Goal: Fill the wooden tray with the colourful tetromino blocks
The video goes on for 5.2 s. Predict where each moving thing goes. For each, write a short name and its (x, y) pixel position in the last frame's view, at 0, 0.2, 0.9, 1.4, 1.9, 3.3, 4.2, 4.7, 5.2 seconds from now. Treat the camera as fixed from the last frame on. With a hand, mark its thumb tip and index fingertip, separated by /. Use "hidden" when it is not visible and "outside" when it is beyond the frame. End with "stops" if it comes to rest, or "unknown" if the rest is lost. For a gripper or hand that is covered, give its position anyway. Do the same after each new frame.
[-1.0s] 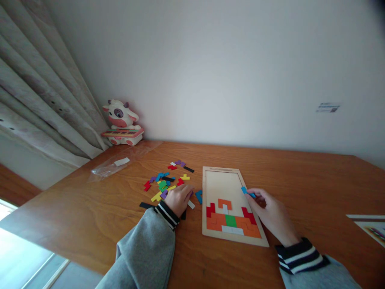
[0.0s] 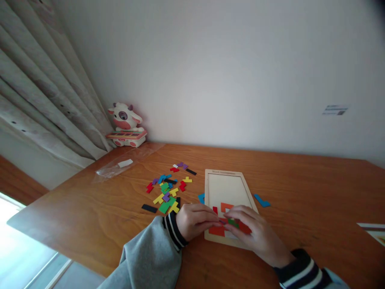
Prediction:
purple corner block: (223, 221) (223, 222) (237, 204) (247, 198) (243, 208) (241, 209) (237, 212) (237, 214) (238, 215)
purple corner block: (167, 197) (167, 197) (189, 190) (207, 184) (221, 197) (219, 201) (223, 210) (227, 213) (228, 215)
left hand: (218, 226)/(221, 221) (222, 231)/(223, 221) (169, 199)/(173, 193) (201, 189)/(207, 187) (216, 197)/(217, 196) (217, 201)/(220, 194) (223, 213)/(222, 214) (226, 225)/(231, 216) (225, 223)/(233, 219)
right hand: (228, 227)/(225, 218) (227, 227)/(223, 225) (240, 209)/(240, 209) (252, 199)/(249, 195) (247, 208)/(242, 202) (244, 213)/(239, 206) (240, 220)/(231, 216) (242, 219)/(231, 210) (242, 218)/(232, 207)

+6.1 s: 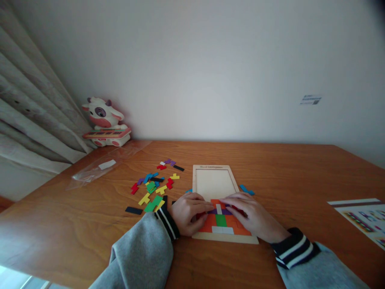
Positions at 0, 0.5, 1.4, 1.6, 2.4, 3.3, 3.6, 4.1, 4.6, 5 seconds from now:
orange U-shaped block: (217, 201) (217, 201) (217, 201) (217, 201) (217, 201) (215, 202) (216, 202) (216, 194) (218, 190) (218, 190)
left hand: (205, 216)/(218, 209) (198, 213)/(214, 207) (198, 212)/(212, 210) (198, 211)/(213, 209) (194, 204)/(207, 200) (197, 209)/(211, 208) (197, 209)/(212, 209) stops
right hand: (229, 207)/(220, 201) (235, 207)/(221, 203) (230, 201)/(225, 194) (238, 192)/(231, 189) (235, 205)/(224, 198) (232, 210)/(220, 204) (231, 209)/(220, 204) (228, 208)/(219, 197) (220, 209)/(216, 206) (218, 211)/(217, 204)

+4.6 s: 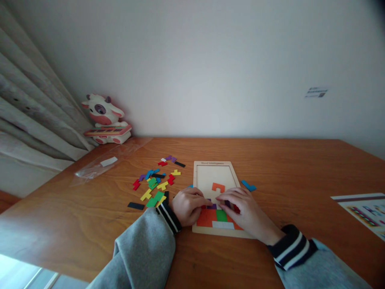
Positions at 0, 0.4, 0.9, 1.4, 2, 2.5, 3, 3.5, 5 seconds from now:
blue L-shaped block: (248, 186) (248, 186) (248, 186) (248, 186) (248, 186) (249, 187) (253, 180) (227, 208) (226, 209)
purple corner block: (227, 204) (227, 204) (227, 204) (229, 199) (228, 197) (231, 188) stops
purple corner block: (211, 206) (211, 206) (210, 207) (210, 206) (208, 185) (204, 182) stops
left hand: (198, 206)/(214, 205) (199, 206)/(215, 206) (199, 204)/(213, 206) (198, 205)/(213, 206) (203, 201)/(214, 193) (202, 199)/(211, 191) (203, 198)/(210, 193) (203, 200)/(211, 194) (200, 202)/(209, 197)
right hand: (221, 204)/(217, 201) (220, 207)/(218, 199) (220, 207)/(219, 202) (222, 201)/(220, 199) (232, 195)/(227, 192) (248, 188)/(250, 184) (258, 181)/(252, 179) (233, 211)/(222, 210) (233, 208)/(225, 204)

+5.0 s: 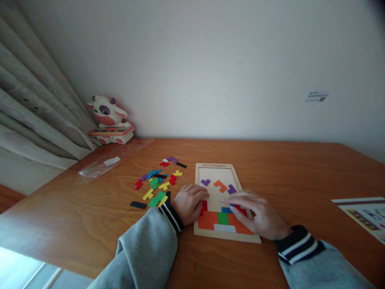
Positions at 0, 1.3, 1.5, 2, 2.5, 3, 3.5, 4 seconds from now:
blue L-shaped block: hidden hidden hidden hidden (179, 182) (217, 203) (219, 202) (212, 206)
left hand: (201, 202)/(210, 197) (166, 181)/(167, 175) (165, 182)/(168, 174) (169, 179)/(170, 176) (180, 178)/(183, 177) (213, 199)/(213, 195) (214, 199)/(217, 197) (206, 200)/(212, 198)
right hand: (234, 208)/(227, 204) (240, 199)/(236, 197) (240, 200)/(235, 197) (238, 201)/(234, 199) (238, 200)/(234, 198) (222, 205)/(218, 203) (222, 205)/(218, 197) (217, 210)/(214, 206)

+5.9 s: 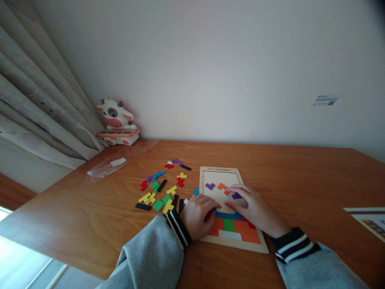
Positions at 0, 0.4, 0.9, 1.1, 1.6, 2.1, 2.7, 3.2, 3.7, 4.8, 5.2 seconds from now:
yellow T-shaped block: (172, 190) (172, 190) hidden hidden hidden (193, 194) (203, 202) (202, 200) (206, 196) (214, 204) (215, 207)
left hand: (213, 214)/(222, 209) (197, 196)/(202, 191) (176, 192)/(177, 189) (177, 191)/(178, 188) (174, 187)/(178, 183) (189, 190)/(194, 185) (199, 197)/(205, 196) (199, 198)/(206, 198) (200, 198)/(204, 197) (210, 212)/(216, 212) (212, 212)/(215, 203)
right hand: (227, 202)/(226, 192) (230, 198)/(228, 191) (232, 196)/(229, 191) (232, 197)/(229, 191) (229, 201)/(229, 191) (231, 198)/(230, 192) (231, 198)/(228, 194) (232, 199)/(227, 196) (232, 197)/(229, 196) (218, 211)/(216, 213) (221, 207)/(218, 208)

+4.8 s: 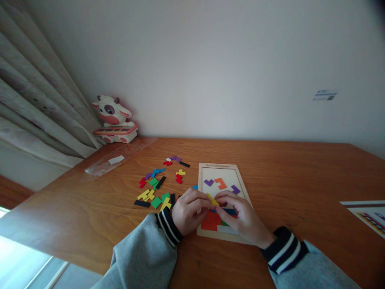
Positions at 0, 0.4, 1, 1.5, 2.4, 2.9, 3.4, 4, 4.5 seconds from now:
small white rectangular block: hidden hidden (221, 193) (223, 192) (223, 192) (228, 190) (229, 191) (241, 184) (236, 188)
yellow T-shaped block: (212, 200) (214, 202) (201, 192) (204, 194) (205, 202) stops
left hand: (208, 207)/(214, 207) (211, 207)/(213, 199) (198, 193)/(203, 188) (197, 203)/(207, 192) (196, 208)/(209, 198) (176, 189)/(180, 183) (153, 196)/(152, 191) (156, 192)/(160, 190) (157, 192)/(159, 188)
right hand: (216, 207)/(214, 208) (220, 202)/(217, 204) (225, 195)/(221, 193) (227, 193)/(222, 191) (227, 192)/(223, 191) (231, 191)/(229, 188) (232, 190)/(230, 188) (244, 183)/(243, 181) (237, 189)/(236, 185)

